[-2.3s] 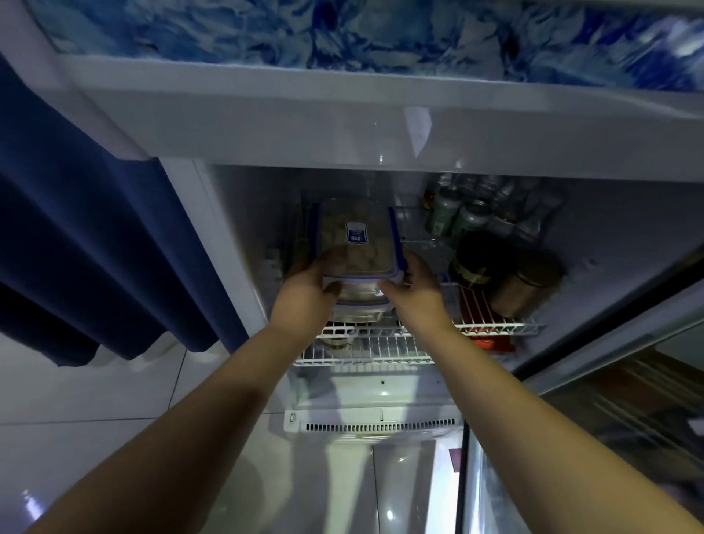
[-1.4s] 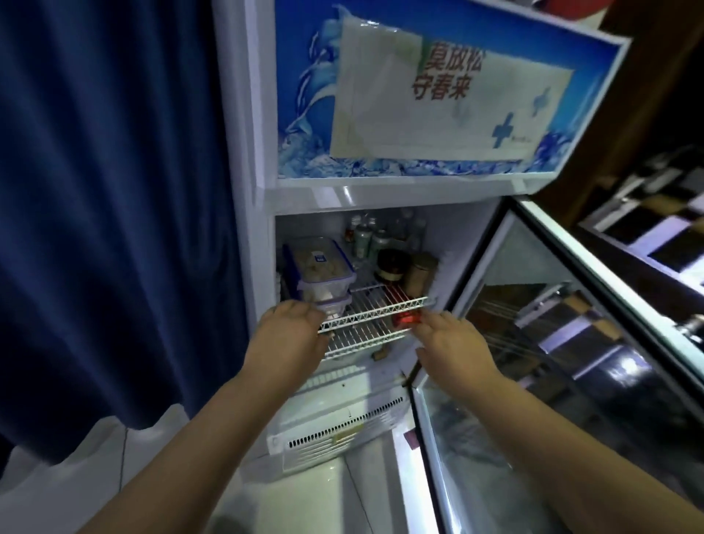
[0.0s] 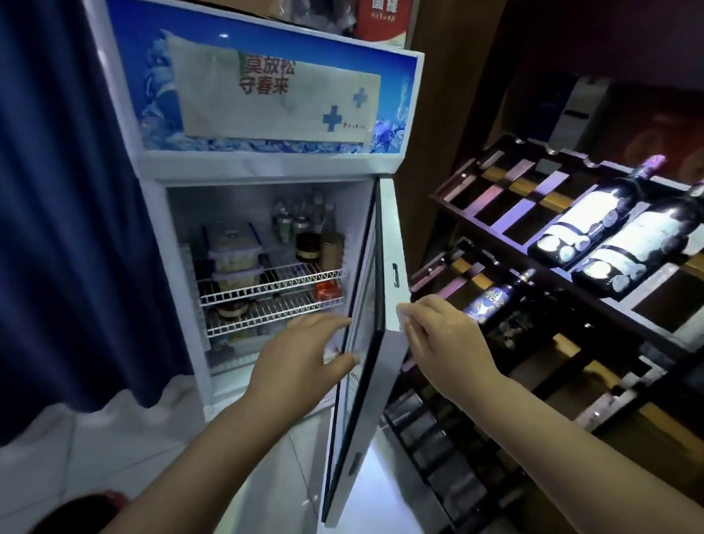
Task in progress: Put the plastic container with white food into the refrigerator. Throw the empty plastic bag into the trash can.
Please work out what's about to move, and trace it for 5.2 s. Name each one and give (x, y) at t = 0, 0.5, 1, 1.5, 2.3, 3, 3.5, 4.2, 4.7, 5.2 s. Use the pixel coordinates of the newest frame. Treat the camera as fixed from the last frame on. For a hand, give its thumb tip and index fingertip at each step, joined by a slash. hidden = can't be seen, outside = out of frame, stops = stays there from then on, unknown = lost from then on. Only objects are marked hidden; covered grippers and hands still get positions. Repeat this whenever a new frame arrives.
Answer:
white-framed glass refrigerator door: (368, 347) (268, 307) (238, 260) (258, 240) (242, 241) stops
left hand: (358, 352)/(354, 314) (210, 279)/(207, 254) (144, 224)/(141, 207) (133, 198)/(129, 195) (27, 291)/(26, 297) unknown
right hand: (407, 313)/(403, 315) (256, 269)/(247, 245) (208, 241)/(197, 212) (218, 221)/(205, 209) (162, 284)/(146, 276) outside unknown

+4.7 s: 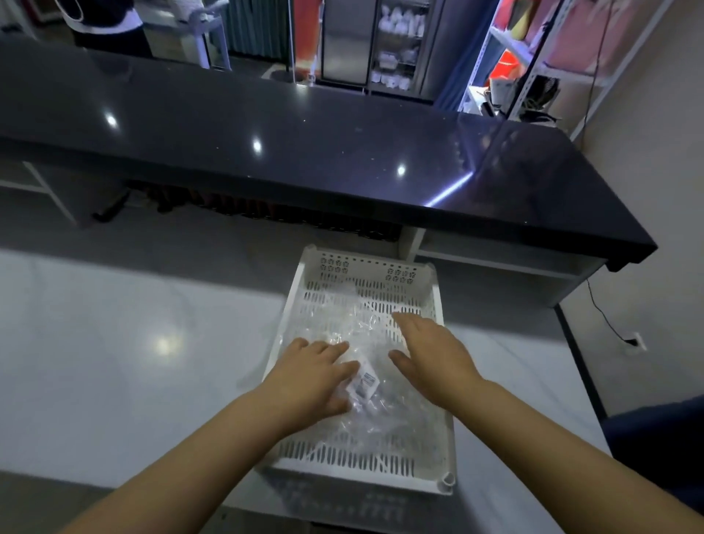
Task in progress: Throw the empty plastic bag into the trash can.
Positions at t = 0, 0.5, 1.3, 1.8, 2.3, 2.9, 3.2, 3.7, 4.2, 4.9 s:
empty clear plastic bag with white label: (354, 363) (353, 368) (377, 348) (362, 330) (364, 312) (355, 316) (381, 297) (652, 489) outside outside
left hand: (353, 397)/(362, 356) (337, 401)/(345, 356) (348, 395)/(361, 384) (328, 349)/(337, 331) (352, 374)/(364, 323) (319, 323)/(329, 312) (329, 312)/(344, 304) (588, 463)/(607, 453) outside outside
right hand: (389, 347)/(392, 310) (400, 354)/(402, 359) (418, 343)/(437, 315) (389, 350)/(387, 341) (380, 312)/(390, 265) (365, 326)/(360, 300) (390, 322)/(391, 302) outside/(688, 531) outside outside

